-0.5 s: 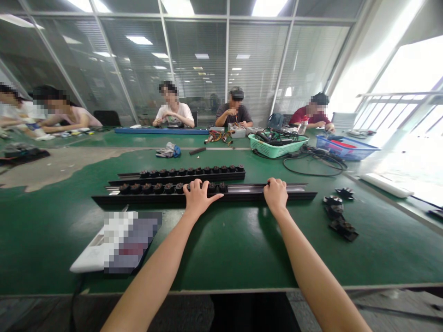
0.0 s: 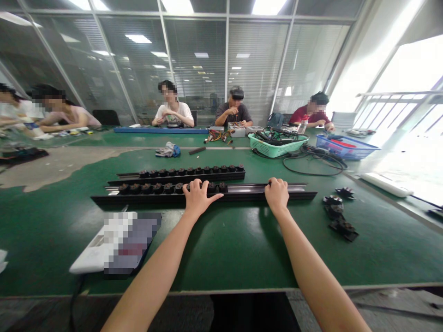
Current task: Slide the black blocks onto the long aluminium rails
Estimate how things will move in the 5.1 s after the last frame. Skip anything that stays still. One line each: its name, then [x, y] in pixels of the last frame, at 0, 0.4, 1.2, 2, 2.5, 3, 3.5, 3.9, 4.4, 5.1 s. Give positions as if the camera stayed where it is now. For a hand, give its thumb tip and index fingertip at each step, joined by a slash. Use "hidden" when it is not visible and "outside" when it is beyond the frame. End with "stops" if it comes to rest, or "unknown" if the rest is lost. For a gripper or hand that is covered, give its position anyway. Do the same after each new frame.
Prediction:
black finned block: [273, 186] [273, 186] [276, 185] [277, 184] [278, 186] [278, 186] [280, 187] [282, 187] stops
right hand: [271, 185]/[268, 182] [272, 185]/[269, 182] [274, 185]/[272, 182] [274, 185]/[271, 183] [273, 185]/[271, 182] [275, 185]/[271, 182] [276, 185]/[273, 181] [277, 185]/[274, 181] [278, 185]/[275, 182] [283, 185]/[278, 181]

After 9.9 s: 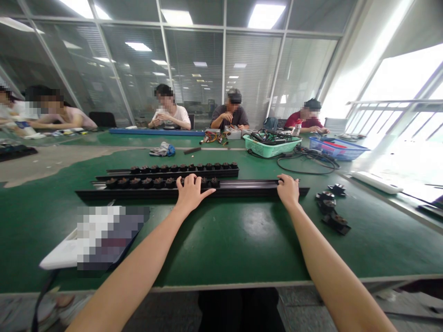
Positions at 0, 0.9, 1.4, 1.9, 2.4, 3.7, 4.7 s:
black finned block: [283, 182] [284, 182] [287, 181] [288, 182] [288, 181] [292, 182] [292, 181]
right hand: [281, 183]/[275, 177] [282, 184]/[276, 178] [285, 185]/[280, 178] [286, 184]/[280, 177] [287, 185]/[281, 177] [290, 184]/[284, 177] [290, 182]/[287, 177]

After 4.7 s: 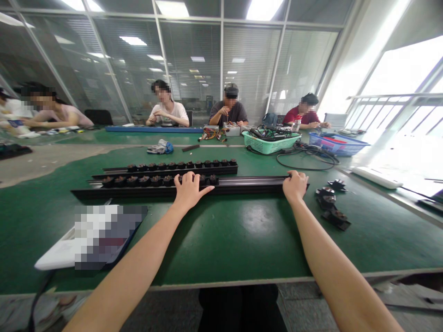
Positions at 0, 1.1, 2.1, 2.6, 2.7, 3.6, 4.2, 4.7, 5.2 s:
black finned block: [292, 177] [295, 178] [296, 178] [296, 178] [296, 178] [300, 179] [302, 181] [305, 180] [311, 185]
right hand: [290, 178]/[287, 173] [293, 179]/[291, 173] [293, 179]/[290, 173] [293, 179]/[290, 173] [293, 179]/[291, 173] [296, 179]/[303, 173] [295, 180]/[301, 178] [299, 180]/[311, 176] unknown

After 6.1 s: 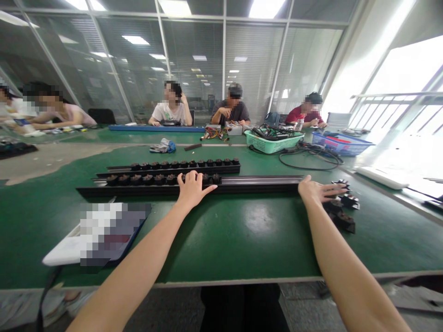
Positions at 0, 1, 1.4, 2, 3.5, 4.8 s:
right hand: [309, 176]/[323, 179] [225, 191]/[227, 170] [210, 183]/[211, 168] [211, 179]/[207, 180] [214, 179]/[210, 183] [216, 181]/[213, 182]

